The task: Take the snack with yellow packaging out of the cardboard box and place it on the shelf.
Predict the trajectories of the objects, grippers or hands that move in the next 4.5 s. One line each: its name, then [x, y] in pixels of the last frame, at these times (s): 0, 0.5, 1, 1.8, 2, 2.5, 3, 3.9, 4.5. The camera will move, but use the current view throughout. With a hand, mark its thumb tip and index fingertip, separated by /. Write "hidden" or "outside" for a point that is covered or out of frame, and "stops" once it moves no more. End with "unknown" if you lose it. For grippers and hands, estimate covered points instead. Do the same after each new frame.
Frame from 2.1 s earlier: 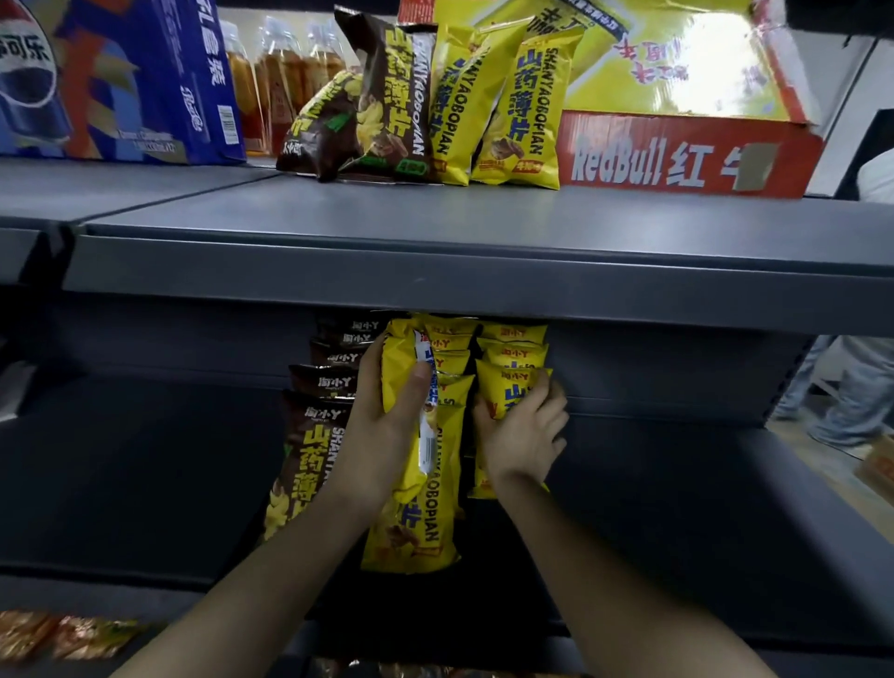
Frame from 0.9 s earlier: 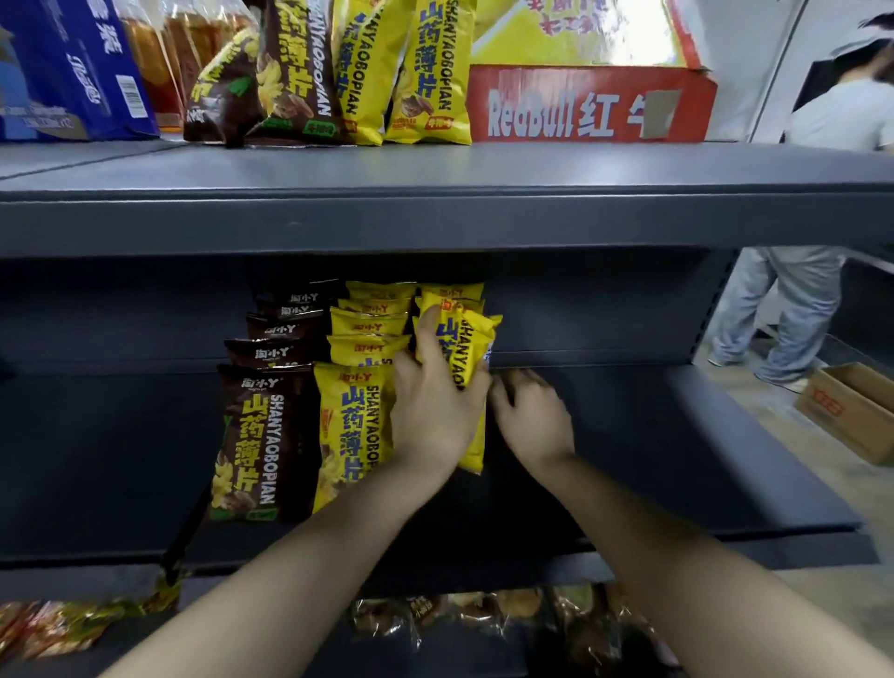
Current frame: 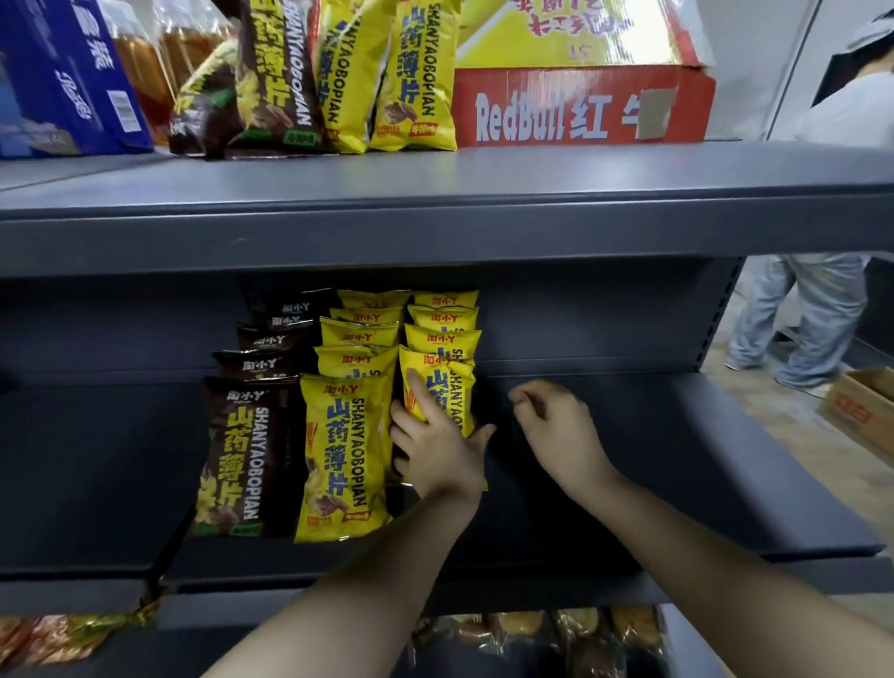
left hand: [495, 425]/[406, 373] [485, 449]/[392, 401] [486, 452]/[386, 410] [367, 531]/[344, 426] [360, 536]/[357, 422] [380, 508]/[377, 425] [676, 640]/[643, 594] outside outside
right hand: [520, 398]/[509, 398] [456, 342]/[463, 366] [435, 344]/[446, 358] [440, 519]/[430, 404] [436, 509]/[421, 401] [446, 503]/[443, 425] [687, 659]/[695, 567] outside outside

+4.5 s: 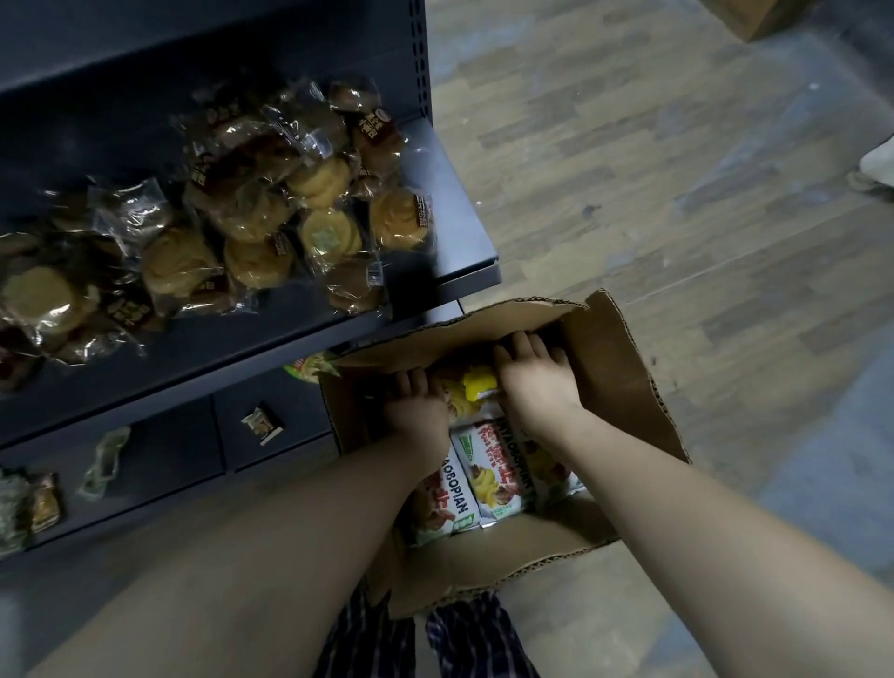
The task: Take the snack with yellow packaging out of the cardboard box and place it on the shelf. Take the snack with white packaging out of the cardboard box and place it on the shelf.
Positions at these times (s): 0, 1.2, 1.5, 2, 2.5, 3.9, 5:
yellow snack bag: [475, 384] [501, 421] [487, 422] [484, 404] [495, 414] hidden hidden
white snack bag: [450, 408] [464, 457] [458, 458] [454, 454] [450, 435] hidden hidden
left hand: [433, 410]/[426, 366] [453, 426]/[441, 380] [478, 451]/[438, 386] [444, 408]/[409, 402] [456, 408]/[400, 380] unknown
right hand: [516, 384]/[503, 344] [488, 427]/[516, 394] [474, 443]/[499, 378] [468, 437]/[496, 367] [463, 421]/[511, 361] unknown

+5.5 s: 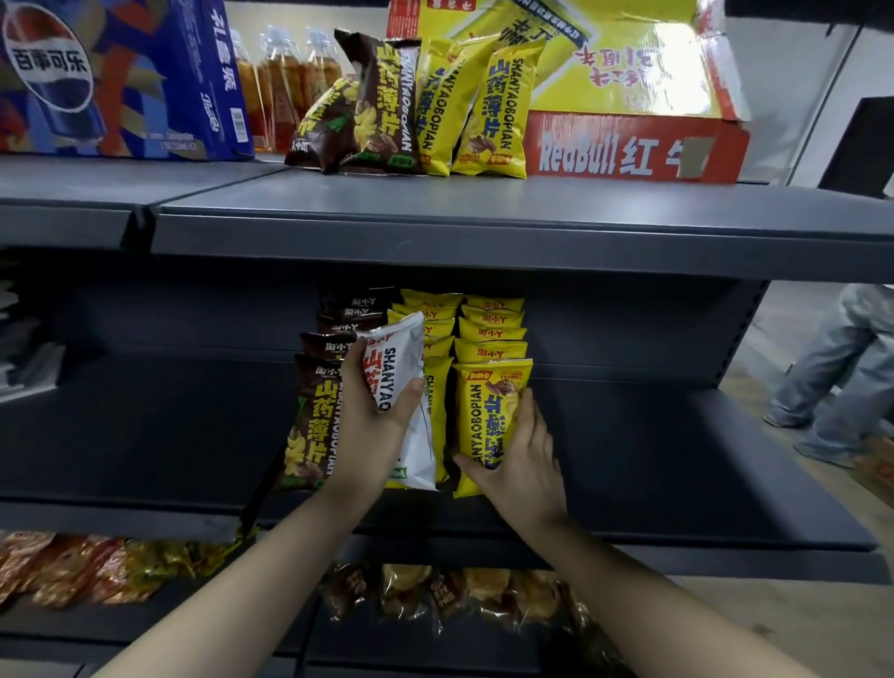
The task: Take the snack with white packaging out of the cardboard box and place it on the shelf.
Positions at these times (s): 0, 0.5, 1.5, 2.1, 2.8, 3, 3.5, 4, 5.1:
yellow snack bag: [489, 422] [488, 426] [489, 417] [493, 421] [492, 427] [494, 427] [492, 424] [492, 419] [466, 415]
white snack bag: [400, 401] [411, 401] [417, 382] [414, 402] [415, 399] [418, 400] [433, 400] [445, 391] [566, 348]
left hand: [420, 378]/[373, 330] [429, 380]/[384, 335] [437, 359]/[388, 311] [432, 380]/[386, 335] [431, 381]/[385, 336] [436, 381]/[390, 334] [450, 381]/[405, 331] [463, 374]/[415, 322] [569, 351]/[533, 315]
right hand: [451, 455]/[530, 386] [455, 454]/[532, 402] [476, 416]/[446, 370] [448, 491]/[464, 398] [468, 478]/[470, 389] [474, 476]/[470, 391] [458, 456]/[509, 380] [457, 454]/[515, 397] [673, 463]/[660, 458]

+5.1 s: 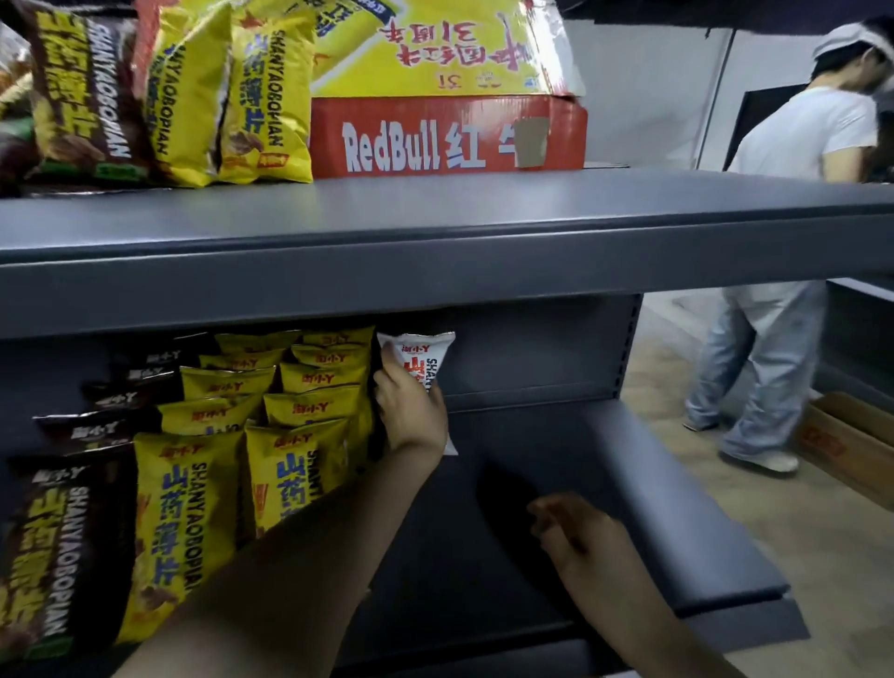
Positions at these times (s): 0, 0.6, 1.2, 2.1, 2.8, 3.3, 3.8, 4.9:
white snack bag: [422, 384] [416, 381] [415, 382] [414, 365] stops
left hand: [433, 385]/[385, 348] [460, 400]/[377, 357] [459, 423]/[370, 400] outside outside outside outside [618, 636]/[642, 633]
right hand: [539, 527]/[518, 526] [524, 542]/[489, 511] [499, 505]/[478, 500] outside outside outside outside outside/[700, 630]

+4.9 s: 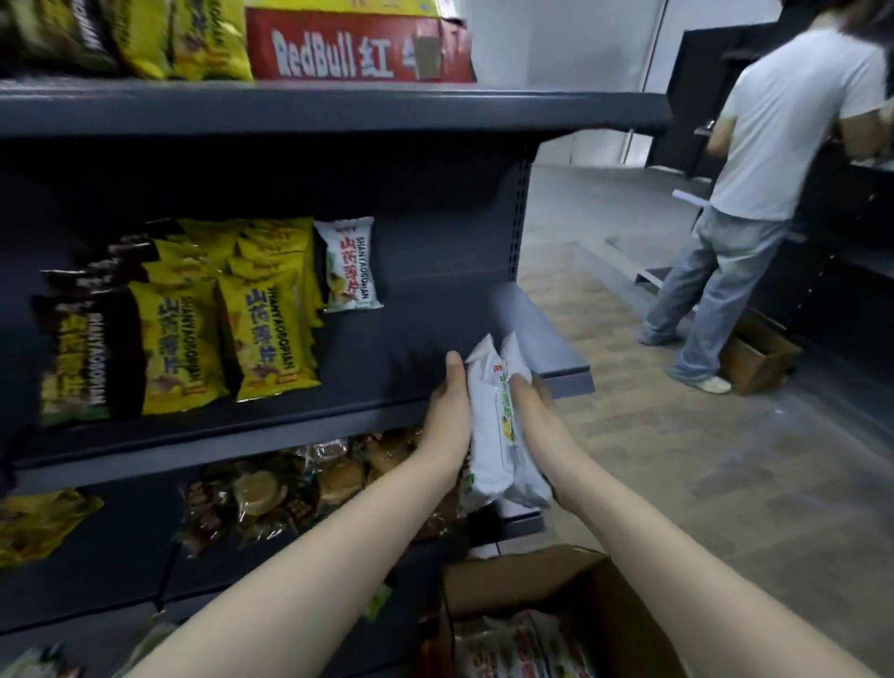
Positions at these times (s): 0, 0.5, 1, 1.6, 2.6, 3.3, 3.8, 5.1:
white snack bag: [522, 422] [424, 342] [403, 337] [357, 306] [340, 268] [337, 270] [339, 270] [344, 238]
white snack bag: [487, 422] [382, 341] [355, 334] [273, 289] [181, 245] [177, 253] [196, 245] [344, 275]
left hand: [455, 346]/[482, 368] [419, 298]/[416, 291] [379, 285]/[375, 272] [303, 245]/[293, 233] [185, 195]/[167, 182] [183, 205]/[166, 190] [230, 213]/[194, 188] [364, 281]/[306, 274]
right hand: [514, 374]/[511, 359] [425, 294]/[432, 278] [407, 308]/[399, 282] [350, 280]/[373, 257] [321, 269]/[363, 243] [314, 312]/[360, 249] [330, 314]/[361, 260] [367, 301]/[372, 303]

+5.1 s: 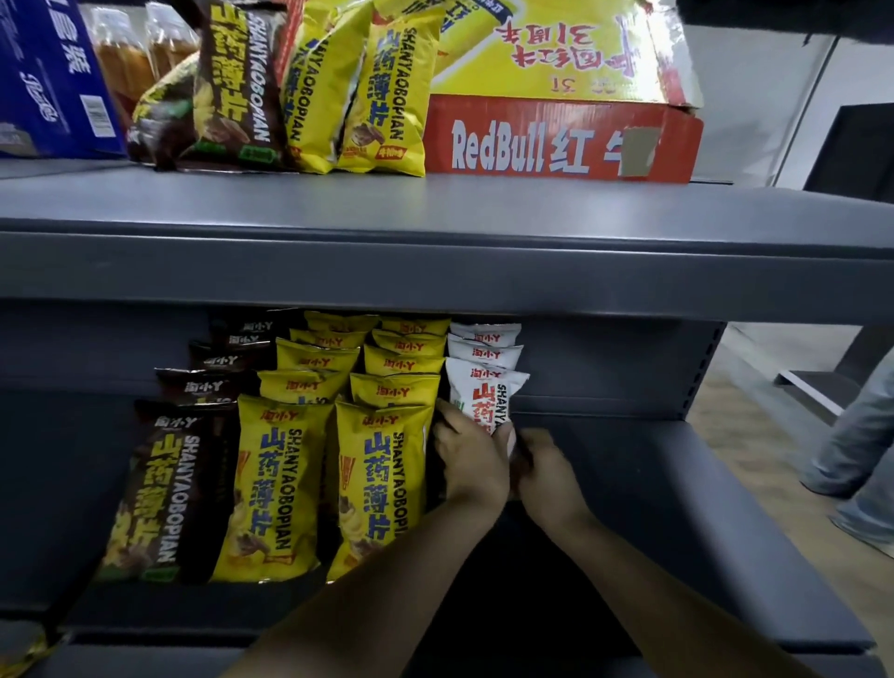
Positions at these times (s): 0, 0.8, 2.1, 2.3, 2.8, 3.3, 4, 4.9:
white snack bag: [485, 412] [485, 425] [490, 443] stops
left hand: [505, 418]/[434, 395] [492, 482]/[443, 433] outside outside outside outside outside outside
right hand: [504, 443]/[508, 442] [505, 452]/[518, 433] outside outside outside outside outside outside

